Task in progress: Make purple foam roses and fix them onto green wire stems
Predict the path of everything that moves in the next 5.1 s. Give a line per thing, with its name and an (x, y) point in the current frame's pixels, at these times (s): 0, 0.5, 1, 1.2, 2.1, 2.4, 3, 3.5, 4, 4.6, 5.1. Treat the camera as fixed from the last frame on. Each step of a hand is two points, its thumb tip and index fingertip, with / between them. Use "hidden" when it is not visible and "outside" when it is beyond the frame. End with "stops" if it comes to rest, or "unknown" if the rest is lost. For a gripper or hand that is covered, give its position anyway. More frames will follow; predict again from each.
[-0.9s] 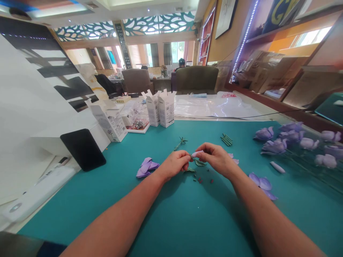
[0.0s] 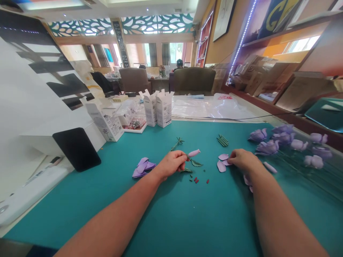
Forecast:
purple rose bud on green base: (194, 153) (194, 153) (191, 149) (190, 147) (188, 145) (186, 144) (187, 145) (188, 144) (188, 144) (189, 144) (192, 145)
light purple petal: (223, 157) (219, 151) (203, 151) (198, 156) (192, 154) (192, 152) (191, 150) (191, 149) (190, 150) (193, 147) (195, 149)
left hand: (188, 157)/(188, 162) (188, 157)/(188, 162) (188, 153)/(187, 160) (188, 153)/(187, 158) (186, 151)/(187, 156) (184, 150)/(185, 154) (185, 149)/(186, 156) (186, 148)/(186, 153) (186, 148)/(186, 153) (186, 148)/(186, 154) (189, 153)/(190, 159)
right hand: (229, 161)/(230, 161) (221, 151)/(218, 152) (202, 153)/(201, 153) (199, 154)/(197, 154) (189, 157)/(191, 156) (192, 152)/(193, 155) (194, 148)/(193, 152) (193, 149)/(193, 153) (193, 151)/(193, 154) (192, 150)/(194, 147) (186, 153)/(187, 152)

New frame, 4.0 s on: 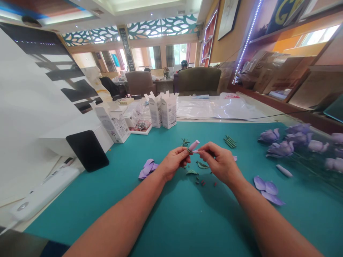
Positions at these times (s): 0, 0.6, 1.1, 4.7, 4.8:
purple rose bud on green base: (194, 145) (195, 145) (197, 147) (175, 174) (174, 176)
light purple petal: (196, 151) (199, 149) (202, 150) (181, 176) (180, 178)
right hand: (199, 152)/(199, 156) (198, 151)/(200, 148) (191, 155)/(193, 153) (171, 182)/(175, 180) (170, 184)/(174, 181)

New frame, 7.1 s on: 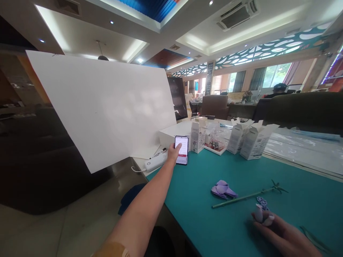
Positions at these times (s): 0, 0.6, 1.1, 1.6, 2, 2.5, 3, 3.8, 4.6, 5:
purple rose bud on green base: (259, 213) (259, 213) (258, 213) (258, 213) (259, 214) (259, 213) (259, 214) (259, 213) (271, 205) (331, 203)
light purple petal: (269, 221) (268, 221) (268, 221) (268, 221) (268, 222) (269, 221) (269, 221) (269, 221) (282, 213) outside
left hand: (181, 144)/(178, 145) (182, 143)/(179, 144) (178, 145)/(178, 147) (186, 153)/(178, 149) (183, 150)/(178, 149) (176, 147)/(179, 150) (174, 147)/(178, 149) (177, 147)/(177, 150) (191, 142)/(192, 142) (298, 186)/(300, 198)
right hand: (256, 222)/(250, 216) (257, 221)/(252, 216) (257, 222)/(252, 217) (257, 221)/(251, 215) (257, 222)/(251, 217) (258, 222)/(252, 217) (256, 222)/(250, 215) (257, 220)/(251, 217) (264, 212)/(264, 213) (316, 207)/(311, 207)

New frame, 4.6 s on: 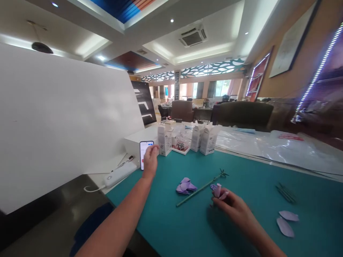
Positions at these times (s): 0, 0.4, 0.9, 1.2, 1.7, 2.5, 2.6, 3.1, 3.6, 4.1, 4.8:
purple rose bud on green base: (218, 191) (246, 178) (237, 177) (232, 174) (232, 176) stops
light purple petal: (224, 195) (254, 183) (244, 182) (239, 179) (238, 180) (237, 177) stops
light purple petal: (289, 216) (289, 216) (289, 216) (289, 216) (283, 210) (264, 178) (257, 178) (240, 182) (239, 183) stops
left hand: (155, 148)/(157, 147) (229, 171)/(232, 180) (235, 179)/(237, 183) (229, 176)/(232, 179) (230, 179)/(231, 179) (228, 181)/(229, 176) (229, 180)/(230, 176) (229, 179)/(231, 175) (229, 179)/(231, 176) (228, 180)/(232, 178) (229, 180)/(228, 175)
right hand: (213, 198)/(214, 199) (239, 184)/(238, 184) (235, 189)/(233, 170) (288, 196)/(280, 193) (290, 210)/(287, 215) (268, 181)/(264, 184) (262, 182)/(256, 183) (245, 185)/(240, 188) (244, 186)/(240, 191) stops

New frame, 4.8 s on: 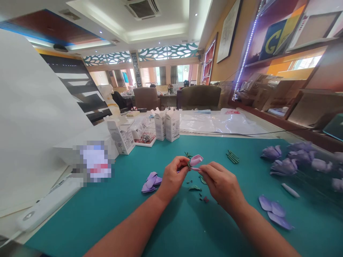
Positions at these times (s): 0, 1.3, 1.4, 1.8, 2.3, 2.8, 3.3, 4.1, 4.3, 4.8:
purple rose bud on green base: (195, 161) (190, 158) (190, 159) (189, 158) (191, 160) (191, 159) (191, 160) (192, 160) (192, 161) (196, 164)
light purple petal: (196, 169) (183, 155) (184, 155) (183, 155) (185, 158) (185, 157) (186, 158) (186, 158) (187, 159) (188, 162)
light purple petal: hidden (221, 176) (217, 172) (200, 169) (192, 170) (192, 168) (192, 168) (192, 169) (192, 169) (198, 174)
left hand: (190, 167)/(190, 162) (191, 165)/(191, 167) (192, 166)/(191, 168) (189, 165)/(190, 164) (188, 166)/(190, 170) (187, 165)/(190, 169) (186, 165)/(189, 170) (187, 165)/(191, 171) (187, 165)/(192, 170) (191, 169)/(194, 171)
right hand: (201, 171)/(198, 175) (223, 172)/(224, 177) (217, 168)/(216, 171) (202, 170)/(201, 172) (196, 174)/(191, 171) (198, 173)/(191, 169) (198, 174)/(190, 169) (198, 174)/(190, 169) (197, 176)/(190, 172) (201, 179)/(201, 154)

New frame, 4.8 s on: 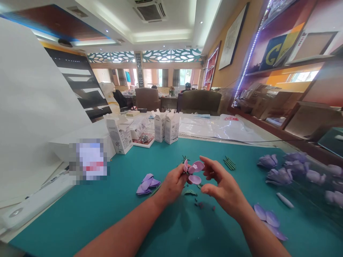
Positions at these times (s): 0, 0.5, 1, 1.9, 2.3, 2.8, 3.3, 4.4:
purple rose bud on green base: (193, 168) (195, 171) (196, 173) (198, 175) (195, 171) (195, 172) (188, 162) (170, 148)
left hand: (188, 173)/(191, 175) (190, 174)/(194, 175) (191, 174)/(195, 177) (194, 177)/(197, 179) (191, 174)/(194, 176) (192, 175)/(196, 176) (190, 169)/(191, 170) (176, 160)/(176, 159)
right hand: (197, 184)/(199, 159) (194, 182)/(197, 162) (194, 181)/(195, 164) (192, 187)/(193, 164) (194, 182)/(197, 163) (193, 181)/(196, 162) (198, 176)/(199, 160) (204, 171)/(201, 171)

